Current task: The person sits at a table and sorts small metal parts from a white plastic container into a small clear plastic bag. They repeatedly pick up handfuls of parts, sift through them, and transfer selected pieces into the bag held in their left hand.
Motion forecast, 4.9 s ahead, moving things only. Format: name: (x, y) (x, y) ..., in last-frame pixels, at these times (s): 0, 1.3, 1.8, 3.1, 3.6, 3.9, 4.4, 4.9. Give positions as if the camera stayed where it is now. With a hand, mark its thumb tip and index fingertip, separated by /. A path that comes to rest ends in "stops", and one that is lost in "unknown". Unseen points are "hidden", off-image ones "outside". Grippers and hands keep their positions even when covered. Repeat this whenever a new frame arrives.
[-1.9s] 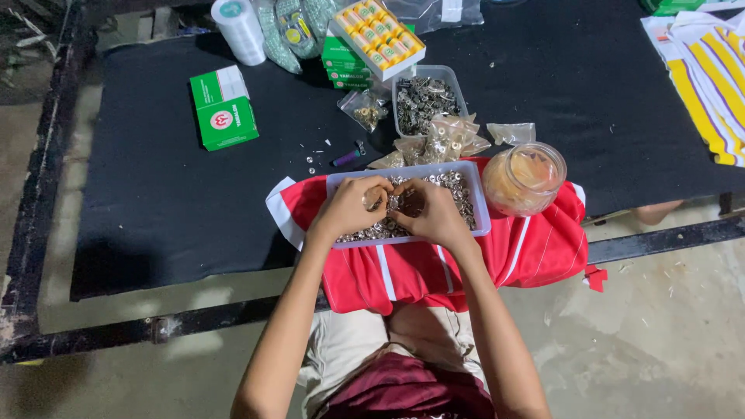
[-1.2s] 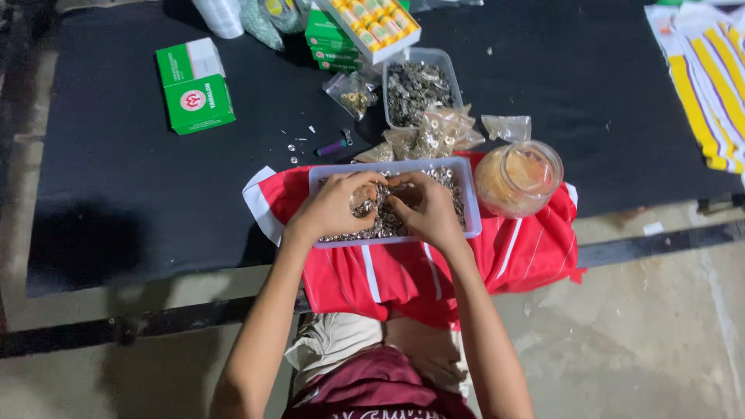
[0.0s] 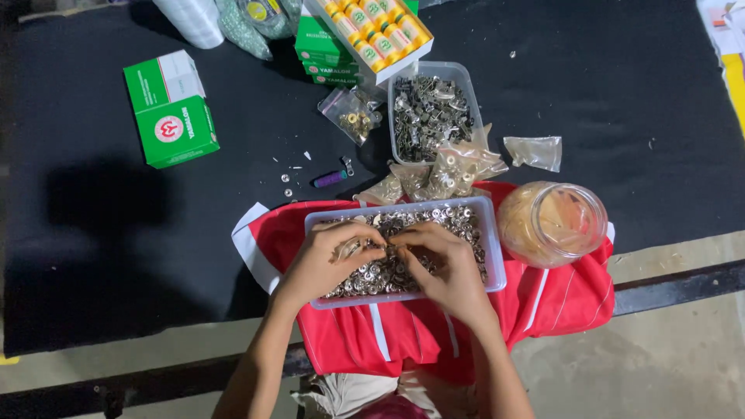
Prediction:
left hand: (384, 254)/(386, 241) (382, 250)/(388, 238) (381, 248)/(385, 237) (374, 253)/(384, 220) (378, 261)/(381, 212) (378, 261)/(383, 211) (382, 267)/(384, 235) (372, 266)/(371, 253)
right hand: (402, 252)/(390, 242) (387, 255)/(384, 243) (389, 253)/(386, 240) (392, 251)/(389, 242) (389, 250)/(384, 244) (386, 254)/(381, 248) (373, 264)/(369, 258) (382, 258)/(378, 252)

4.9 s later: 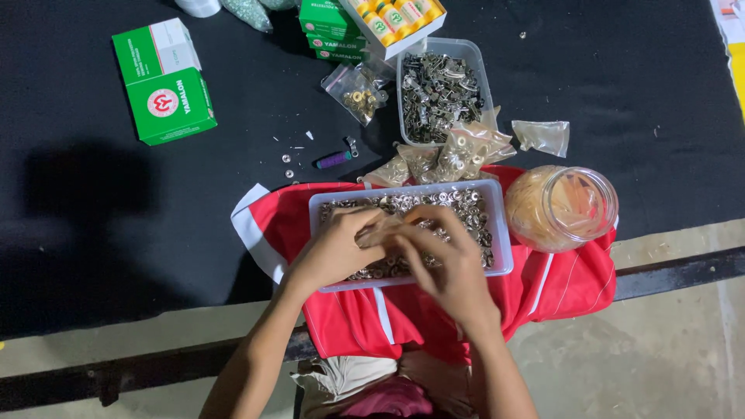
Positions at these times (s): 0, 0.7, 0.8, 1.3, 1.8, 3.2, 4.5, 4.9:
small clear plastic bag of metal parts: (376, 233) (351, 216) (348, 216) (343, 200) (346, 200) (355, 197) (324, 204) (320, 199)
left hand: (384, 249)/(384, 236) (376, 207)/(390, 212) (374, 204)/(388, 211) (323, 193)/(363, 171) (364, 206)/(367, 182) (365, 200)/(374, 164) (297, 187)/(329, 161) (292, 185)/(316, 152)
right hand: (400, 239)/(395, 233) (393, 231)/(399, 207) (394, 226)/(397, 208) (389, 234)/(383, 217) (391, 227)/(381, 215) (404, 216)/(405, 202) (385, 225)/(386, 210) (352, 242)/(346, 218)

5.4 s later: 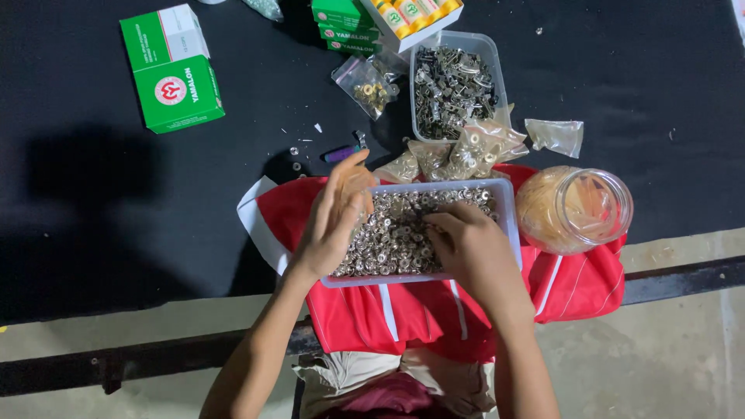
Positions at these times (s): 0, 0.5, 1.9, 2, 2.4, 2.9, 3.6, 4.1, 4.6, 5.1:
small clear plastic bag of metal parts: (355, 204) (387, 237) (377, 229) (377, 230) (378, 228) (375, 229) (369, 206) (380, 224) (340, 214) (350, 213)
left hand: (355, 193)/(361, 149) (403, 251)/(402, 231) (397, 224)/(406, 224) (398, 226)/(406, 226) (400, 236)/(408, 225) (393, 239)/(395, 232) (394, 220)/(383, 197) (408, 250)/(400, 216) (318, 191)/(351, 191) (341, 198)/(346, 177)
right hand: (432, 235)/(426, 221) (443, 260)/(439, 245) (421, 227)/(416, 217) (421, 230)/(415, 220) (424, 229)/(419, 222) (409, 238)/(398, 226) (419, 236)/(419, 224) (420, 223)/(419, 216) (395, 251)/(396, 228) (375, 251)/(372, 232)

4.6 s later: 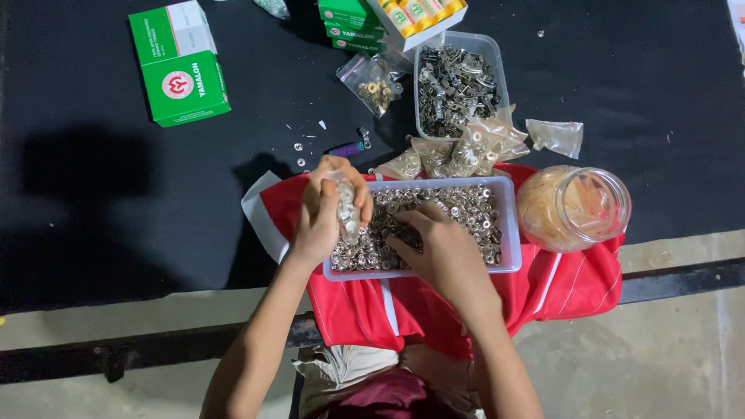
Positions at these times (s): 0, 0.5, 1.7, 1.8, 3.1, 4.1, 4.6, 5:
small clear plastic bag of metal parts: (345, 206) (356, 205) (405, 155) stops
left hand: (325, 181)/(356, 183) (347, 190)/(351, 170) (418, 145)/(413, 140) (422, 157)/(422, 150) (458, 239)/(443, 230) (428, 222)/(423, 215) (427, 225)/(431, 208) (420, 216)/(423, 206)
right hand: (398, 243)/(399, 221) (379, 243)/(375, 225) (444, 233)/(444, 231) (450, 236)/(450, 234) (576, 209)/(566, 226) (450, 240)/(447, 232) (444, 217)/(438, 216) (441, 219)/(442, 215)

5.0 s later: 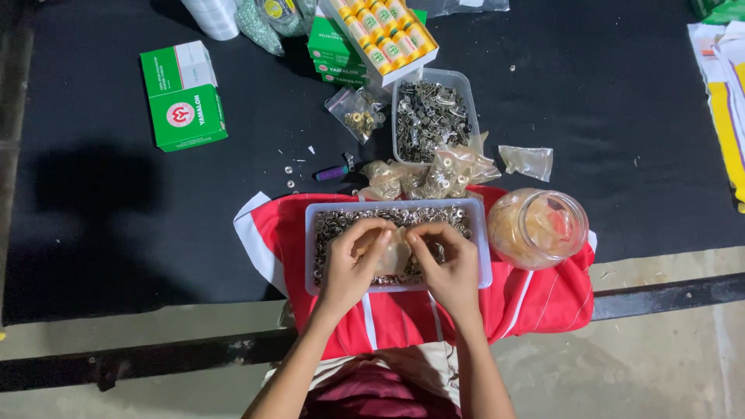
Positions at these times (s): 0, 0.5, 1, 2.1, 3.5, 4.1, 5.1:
small clear plastic zip bag: (392, 251) (388, 236) (398, 248) (400, 299) (369, 245) (370, 233) (367, 237)
left hand: (389, 233)/(392, 224) (373, 224)/(378, 216) (378, 243)/(384, 211) (384, 284)/(389, 280) (380, 258)/(386, 242) (383, 247)/(380, 213) (381, 246)/(376, 213)
right hand: (409, 236)/(410, 232) (397, 250)/(405, 229) (426, 250)/(412, 232) (407, 262)/(401, 260) (405, 242)/(402, 235) (424, 221)/(429, 216) (400, 238)/(396, 228)

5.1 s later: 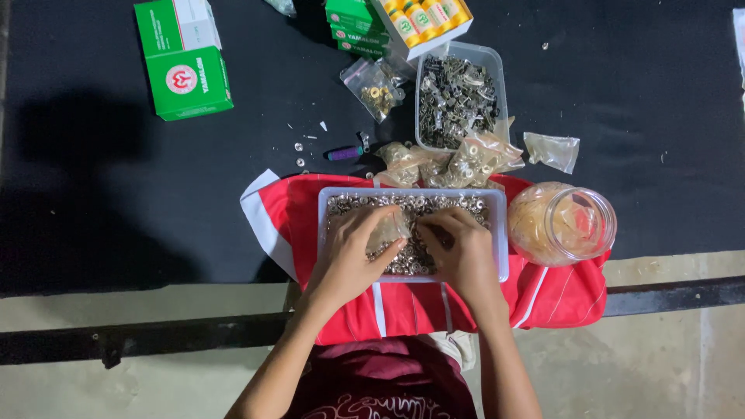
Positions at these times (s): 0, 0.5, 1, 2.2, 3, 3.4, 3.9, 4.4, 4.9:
small clear plastic zip bag: (388, 230) (390, 229) (386, 229) (384, 216) (360, 207) (362, 208) (369, 207) (368, 206) (373, 209)
left hand: (403, 241)/(399, 205) (400, 250)/(403, 209) (399, 248)/(398, 209) (392, 211)/(396, 198) (349, 204)/(356, 183) (356, 203)/(363, 186) (364, 202)/(369, 188) (362, 200)/(368, 186) (375, 206)/(382, 193)
right hand: (421, 231)/(416, 221) (419, 229)/(416, 222) (411, 234)/(417, 225) (420, 220)/(413, 209) (386, 273)/(406, 207) (378, 242)/(382, 208) (425, 222)/(418, 207) (424, 237)/(406, 227) (408, 228)/(404, 219)

